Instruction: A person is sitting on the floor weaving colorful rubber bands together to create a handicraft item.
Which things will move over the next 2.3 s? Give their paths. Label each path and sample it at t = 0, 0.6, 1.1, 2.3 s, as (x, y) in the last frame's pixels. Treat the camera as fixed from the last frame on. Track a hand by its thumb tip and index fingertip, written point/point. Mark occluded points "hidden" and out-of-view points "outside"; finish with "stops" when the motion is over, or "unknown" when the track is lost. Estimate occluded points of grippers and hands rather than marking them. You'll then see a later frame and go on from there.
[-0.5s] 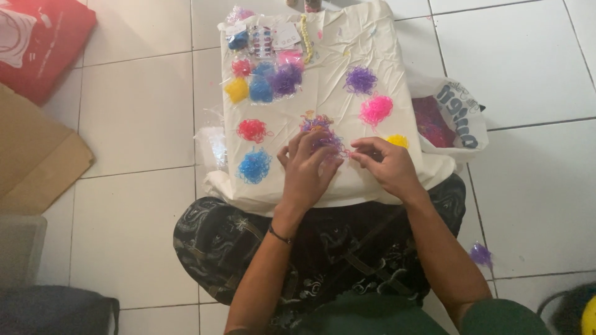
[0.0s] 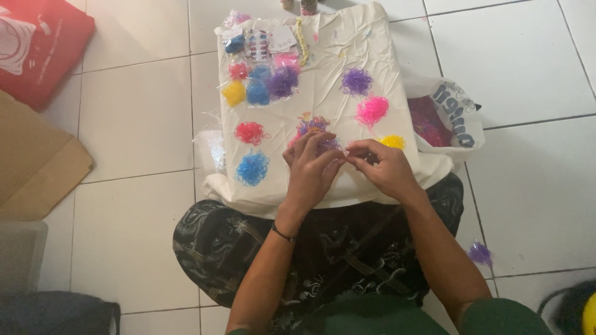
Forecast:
left hand: (345, 159)/(343, 157) (335, 151)/(333, 151) (309, 148)/(306, 146) (305, 151)/(302, 149)
right hand: (350, 163)/(349, 149) (336, 160)/(336, 152) (352, 147)/(352, 140) (343, 156)/(346, 152)

